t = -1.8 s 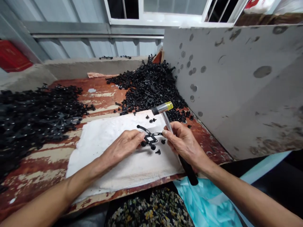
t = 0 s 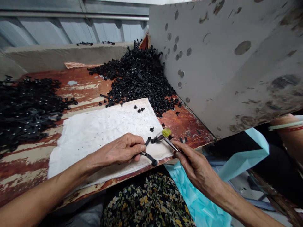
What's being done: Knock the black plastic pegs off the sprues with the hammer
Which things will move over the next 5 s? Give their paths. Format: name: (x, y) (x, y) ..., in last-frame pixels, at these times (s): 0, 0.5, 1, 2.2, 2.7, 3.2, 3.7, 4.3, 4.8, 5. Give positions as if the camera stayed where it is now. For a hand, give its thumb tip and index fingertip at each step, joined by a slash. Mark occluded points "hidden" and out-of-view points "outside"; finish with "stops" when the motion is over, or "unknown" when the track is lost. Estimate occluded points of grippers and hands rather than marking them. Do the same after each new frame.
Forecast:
hammer with yellow-tipped head: (171, 144) (173, 145) (172, 146) (178, 138) (172, 139) (176, 133) (178, 124) stops
black plastic branched sprue: (143, 152) (146, 150) (147, 151) (147, 151) (147, 150) (141, 144) hidden hidden hidden hidden
black plastic branched sprue: hidden hidden hidden hidden hidden hidden hidden (113, 98) (126, 112) (125, 113)
left hand: (150, 148)/(137, 158) (154, 146)/(142, 156) (155, 146)/(141, 157) (151, 148)/(139, 156) (151, 148)/(139, 157) (143, 140)/(132, 150) (81, 91)/(71, 91) (122, 95)/(118, 95) (132, 107)/(130, 110) (132, 109)/(129, 110)
right hand: (178, 153)/(169, 142) (178, 153)/(170, 143) (178, 153)/(170, 143) (189, 154)/(176, 132) (185, 152)/(172, 132) (180, 140)/(172, 132) (178, 127)/(176, 126) (179, 125)/(176, 124) stops

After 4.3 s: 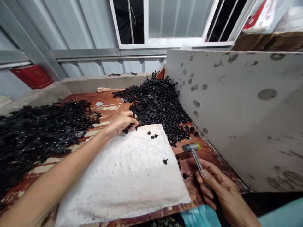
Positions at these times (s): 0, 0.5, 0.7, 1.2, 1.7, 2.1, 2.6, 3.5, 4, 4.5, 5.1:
hammer with yellow-tipped head: (197, 161) (200, 163) (199, 162) (199, 162) (199, 161) (191, 160) (161, 131) (161, 135) (172, 146) stops
black plastic branched sprue: (131, 124) (141, 139) (140, 139) (141, 139) (141, 140) (141, 140) (141, 139) (141, 140) (144, 137) stops
left hand: (139, 122)/(136, 121) (147, 134)/(145, 138) stops
right hand: (199, 166)/(194, 161) (200, 168)/(195, 162) (201, 167)/(196, 162) (201, 168)/(196, 162) (200, 168)/(196, 163) (192, 165)/(186, 154) (173, 145)/(161, 130) (174, 147)/(162, 133) (177, 153)/(168, 142) stops

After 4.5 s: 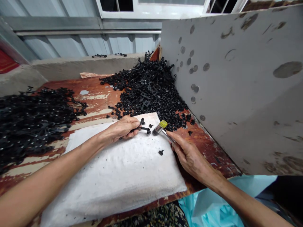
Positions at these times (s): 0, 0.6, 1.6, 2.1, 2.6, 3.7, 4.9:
hammer with yellow-tipped head: (168, 136) (168, 136) (152, 111) (162, 120) (163, 129) (159, 139) (170, 138)
black plastic branched sprue: (137, 128) (137, 128) (137, 128) (134, 131) (129, 147) (141, 157) (138, 135)
left hand: (140, 124)/(138, 130) (140, 125)/(137, 130) (143, 125)/(135, 132) (142, 129)/(130, 136) (127, 139)/(121, 141) (146, 161)/(142, 151) (143, 129)/(142, 132)
right hand: (173, 143)/(164, 132) (173, 142)/(164, 131) (162, 125)/(150, 113) (168, 128)/(156, 117) (169, 138)/(159, 126) (166, 146)/(155, 134) (172, 142)/(166, 133)

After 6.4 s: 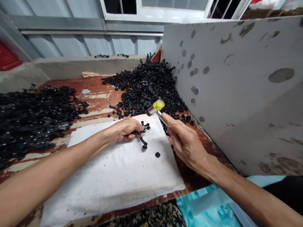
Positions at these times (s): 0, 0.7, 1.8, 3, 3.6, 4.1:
hammer with yellow-tipped head: (162, 118) (155, 122) (171, 144) (177, 151) (180, 155) (180, 156)
black plastic branched sprue: (138, 133) (138, 134) (144, 153) (147, 152) stops
left hand: (145, 129)/(141, 132) (145, 130)/(140, 134) (149, 150)/(143, 151) (152, 149)/(148, 150) stops
right hand: (171, 132)/(159, 115) (168, 135)/(156, 121) (172, 151)/(168, 147) (182, 160)/(172, 145) (189, 166)/(175, 147) (187, 166)/(175, 148)

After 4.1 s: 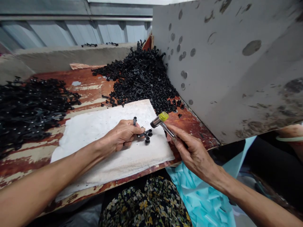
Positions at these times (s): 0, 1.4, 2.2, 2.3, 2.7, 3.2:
right hand: (174, 138)/(163, 124) (174, 139)/(164, 126) (174, 140)/(165, 127) (174, 140)/(165, 127) (175, 141)/(164, 128) (180, 142)/(167, 124)

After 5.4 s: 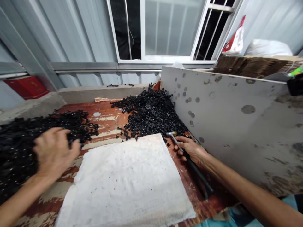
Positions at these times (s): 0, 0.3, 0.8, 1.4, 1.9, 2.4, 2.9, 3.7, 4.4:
hammer with yellow-tipped head: (180, 148) (182, 150) (182, 156) (186, 158) stops
left hand: (80, 136)/(76, 133) (123, 131)/(124, 129) (138, 123)/(139, 118) (153, 124)/(152, 117) (147, 112)/(147, 112) (132, 105)/(133, 104) (120, 113)/(120, 111) (157, 119)/(155, 118) (142, 123)/(138, 117)
right hand: (175, 143)/(173, 138) (181, 155)/(177, 149) (194, 160)/(180, 151) (158, 148)/(151, 147) (158, 145)/(153, 146) (159, 146)/(153, 145) (159, 146)/(153, 145) (159, 146)/(153, 147) (159, 147)/(154, 148)

